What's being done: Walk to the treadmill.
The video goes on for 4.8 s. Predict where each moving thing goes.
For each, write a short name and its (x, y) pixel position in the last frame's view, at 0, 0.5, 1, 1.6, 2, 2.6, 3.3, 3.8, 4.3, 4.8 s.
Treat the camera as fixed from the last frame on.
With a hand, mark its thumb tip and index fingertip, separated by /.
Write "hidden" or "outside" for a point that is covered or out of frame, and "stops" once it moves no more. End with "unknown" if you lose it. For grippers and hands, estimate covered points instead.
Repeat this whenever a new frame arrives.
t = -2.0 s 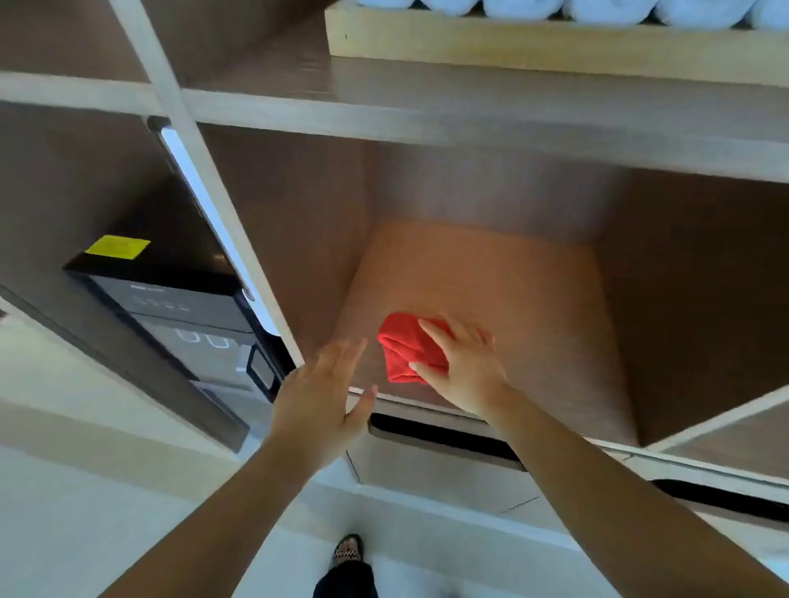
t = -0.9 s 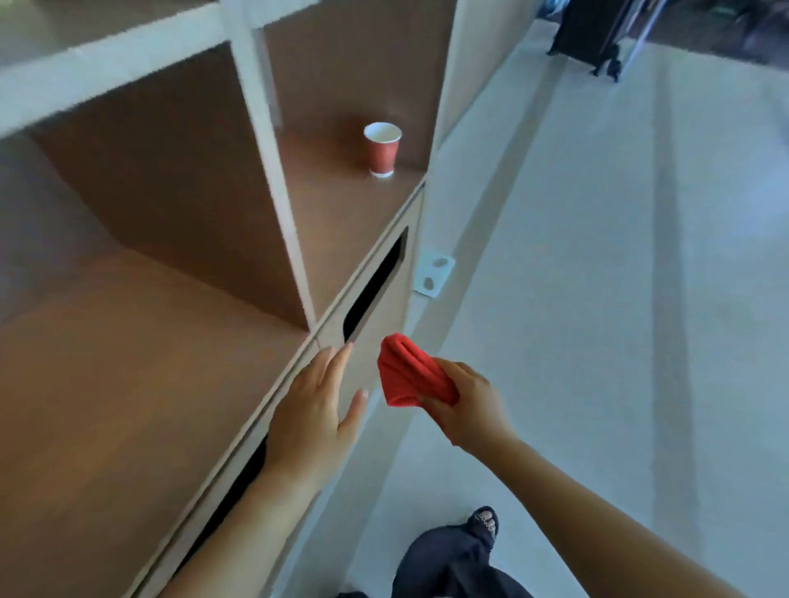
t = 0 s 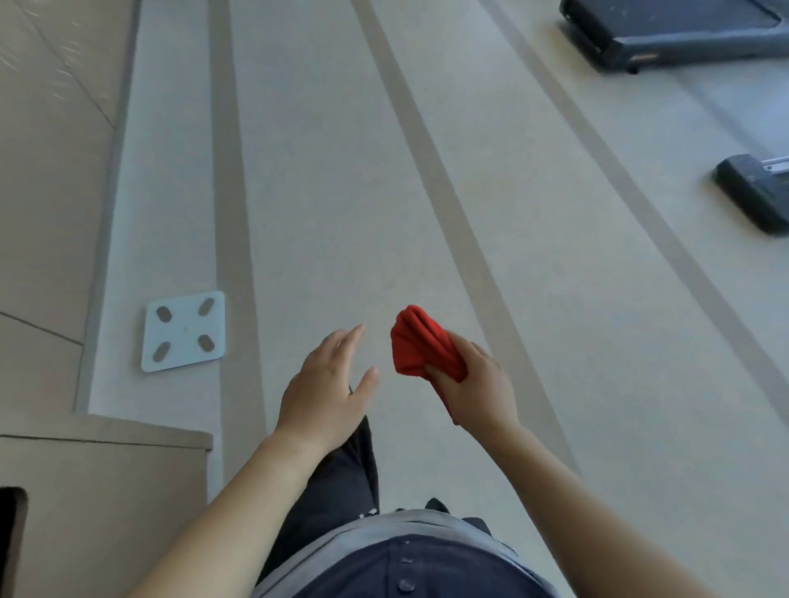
red cloth rag: (424, 345) (486, 167) (560, 58) outside outside outside outside outside outside outside
left hand: (373, 363)/(362, 318) (451, 147)/(459, 124) (543, 44)/(551, 30) outside outside outside outside outside outside outside
right hand: (426, 365)/(434, 331) (482, 176)/(496, 163) (557, 64)/(568, 54) outside outside outside outside outside outside outside

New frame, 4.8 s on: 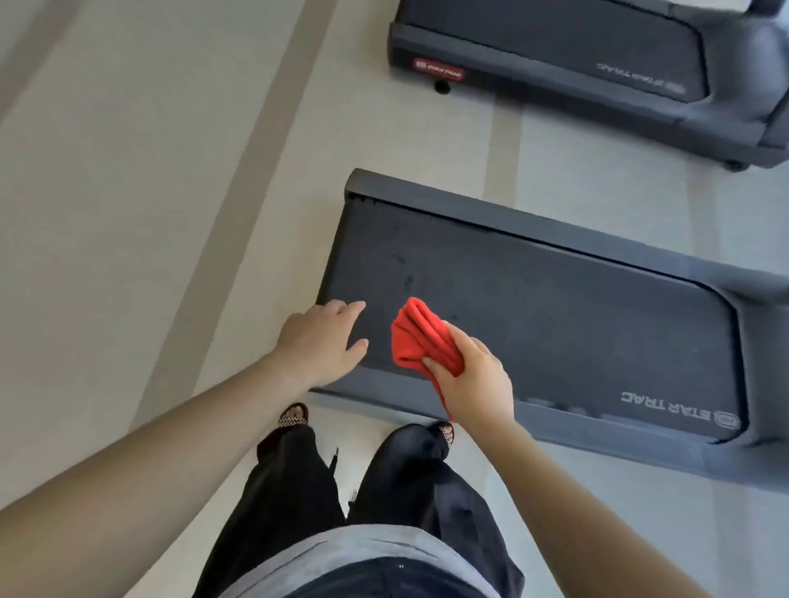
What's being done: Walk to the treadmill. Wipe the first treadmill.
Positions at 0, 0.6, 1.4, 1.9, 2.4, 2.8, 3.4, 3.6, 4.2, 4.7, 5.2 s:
red cloth rag: (423, 339) (397, 304) (389, 293) (389, 300) (386, 307) (379, 302) (360, 297) (359, 297) (358, 288) (352, 300) (335, 307)
left hand: (366, 332)/(362, 291) (375, 310)/(372, 288) (370, 304)/(370, 286) (362, 309)/(362, 292) (358, 312)/(359, 295) (346, 317)/(346, 300) (333, 318)/(332, 300) (336, 302)/(335, 285) (335, 296)/(336, 280) (323, 315)/(325, 296) (308, 314)/(311, 299)
right hand: (428, 358)/(438, 321) (400, 313)/(405, 294) (389, 304)/(392, 283) (382, 312)/(392, 290) (380, 319)/(383, 295) (373, 310)/(376, 287) (353, 305)/(355, 282) (354, 305)/(358, 282) (351, 287)/(356, 266) (346, 301)/(353, 280) (328, 303)/(336, 285)

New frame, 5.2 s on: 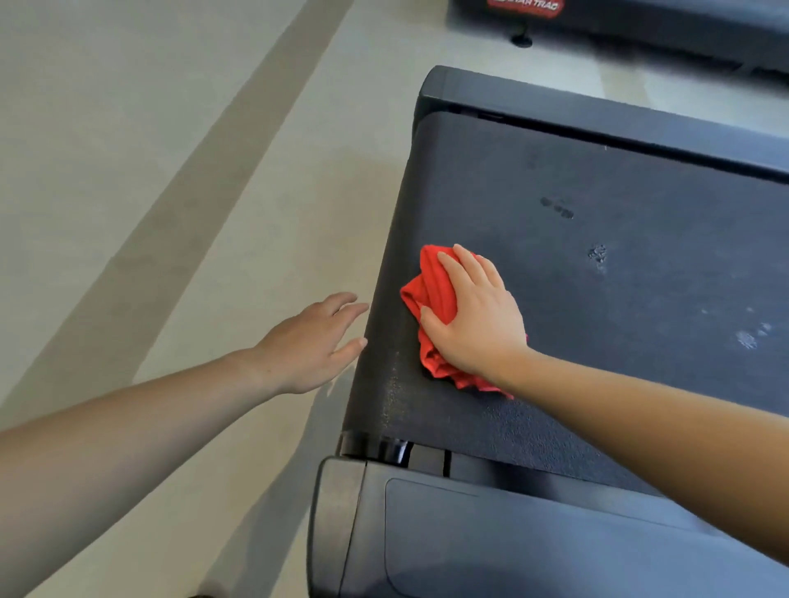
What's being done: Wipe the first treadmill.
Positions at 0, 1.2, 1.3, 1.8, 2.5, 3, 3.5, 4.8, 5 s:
red cloth rag: (440, 311) (476, 191) (477, 184) (472, 144) (523, 268) (534, 303) (542, 285) (543, 202) (533, 174)
left hand: (364, 336)/(368, 298) (447, 195)/(438, 168) (444, 182)/(436, 158) (444, 175)/(437, 150) (463, 250)/(459, 215) (466, 289)/(470, 253) (465, 287)/(469, 251) (501, 181)/(491, 153) (497, 172)/(488, 148)
right hand: (423, 300)/(440, 251) (472, 169)/(495, 143) (473, 161)/(494, 135) (469, 126)/(481, 101) (517, 266)/(536, 224) (523, 303)/(538, 250) (529, 278)/(556, 232) (543, 195)/(556, 163) (532, 166)/(545, 139)

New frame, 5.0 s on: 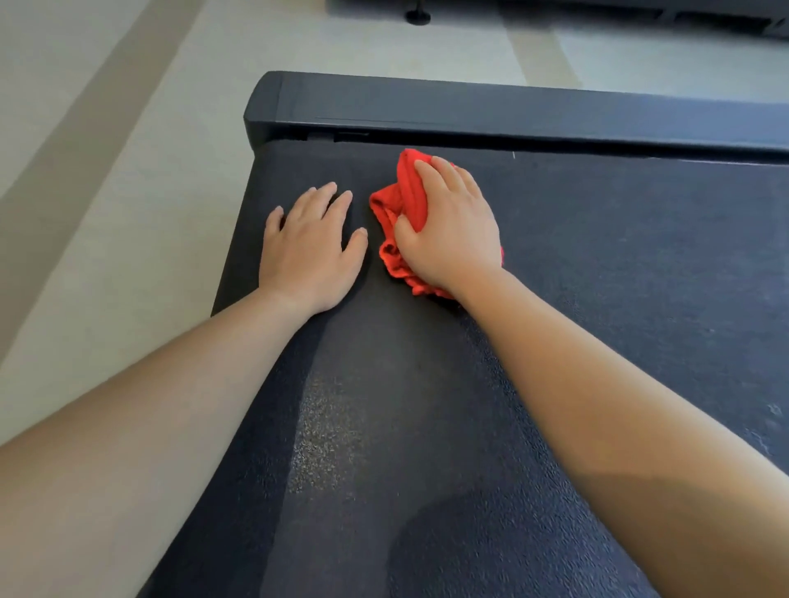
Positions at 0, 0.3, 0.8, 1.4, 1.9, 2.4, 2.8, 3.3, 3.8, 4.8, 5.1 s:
red cloth rag: (411, 219) (397, 189) (439, 347) (483, 523) outside (574, 481) (524, 292) (482, 209) (494, 236) (556, 330) (651, 472)
left hand: (358, 225)/(344, 187) (358, 225)/(347, 186) (363, 282)/(356, 236) (374, 548)/(383, 448) (452, 553)/(453, 453) (478, 376)/(486, 321) (458, 292)/(446, 243) (459, 293)/(440, 242) (461, 294)/(439, 244) (461, 295)/(444, 249) (508, 428)/(481, 364)
right hand: (404, 212)/(418, 164) (386, 179)/(401, 133) (435, 375)/(442, 294) (476, 555)/(493, 435) outside/(542, 586) (572, 495)/(586, 393) (522, 290)/(538, 229) (470, 206)/(486, 156) (488, 232)/(503, 180) (557, 340)/(556, 266) (651, 493)/(634, 395)

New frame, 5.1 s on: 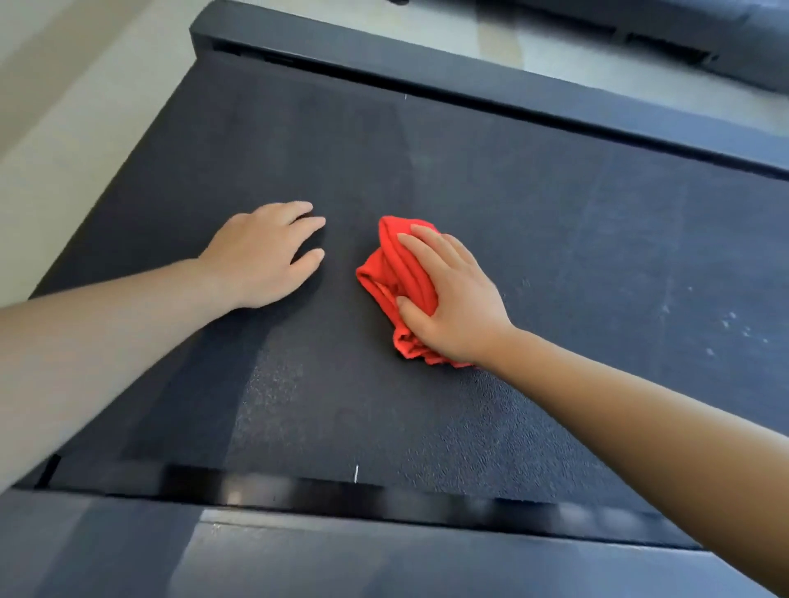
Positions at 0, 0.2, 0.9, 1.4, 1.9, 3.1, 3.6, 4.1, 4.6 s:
red cloth rag: (406, 286) (413, 337) (393, 401) (446, 371) (483, 304) (443, 222) (423, 153) (414, 126) (448, 207)
left hand: (318, 249)/(317, 214) (320, 362)/(316, 314) (311, 422)/(315, 357) (348, 406)/(351, 351) (414, 407)/(421, 365) (392, 229)/(396, 191) (389, 172)/(386, 146) stops
right hand: (400, 296)/(404, 234) (415, 355)/(403, 284) (387, 425)/(384, 342) (445, 386)/(441, 309) (478, 305)/(487, 251) (440, 215)/(451, 172) (419, 144)/(429, 105) (412, 117)/(421, 79) (443, 209)/(455, 162)

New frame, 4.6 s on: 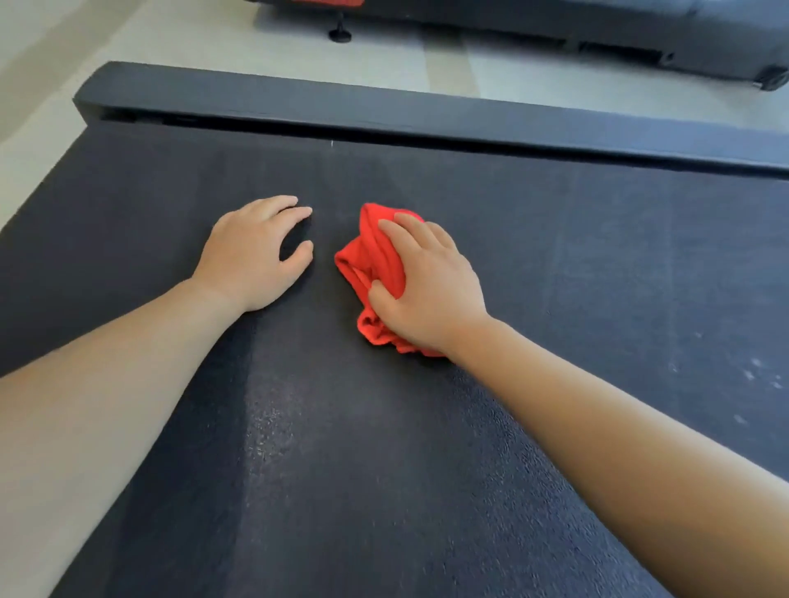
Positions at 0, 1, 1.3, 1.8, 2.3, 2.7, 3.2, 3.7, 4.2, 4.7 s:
red cloth rag: (382, 276) (473, 473) (469, 420) (449, 292) (415, 190) (412, 180) (484, 319) (540, 472) (546, 410) (538, 313)
left hand: (307, 242)/(305, 208) (354, 480)/(366, 415) (368, 453)/(380, 388) (385, 279)/(392, 246) (375, 218)/(378, 186) (379, 217)/(381, 187) (366, 242)/(359, 209) (443, 462)/(447, 395) (443, 440)/(449, 377) (472, 305)/(486, 265)
right hand: (375, 281)/(384, 220) (464, 478)/(473, 382) (460, 425)/(471, 342) (442, 282)/(457, 232) (408, 181)/(420, 143) (407, 176)/(417, 134) (486, 322)/(490, 259) (540, 487)/(545, 389) (543, 420)/(559, 345) (533, 307)/(551, 253)

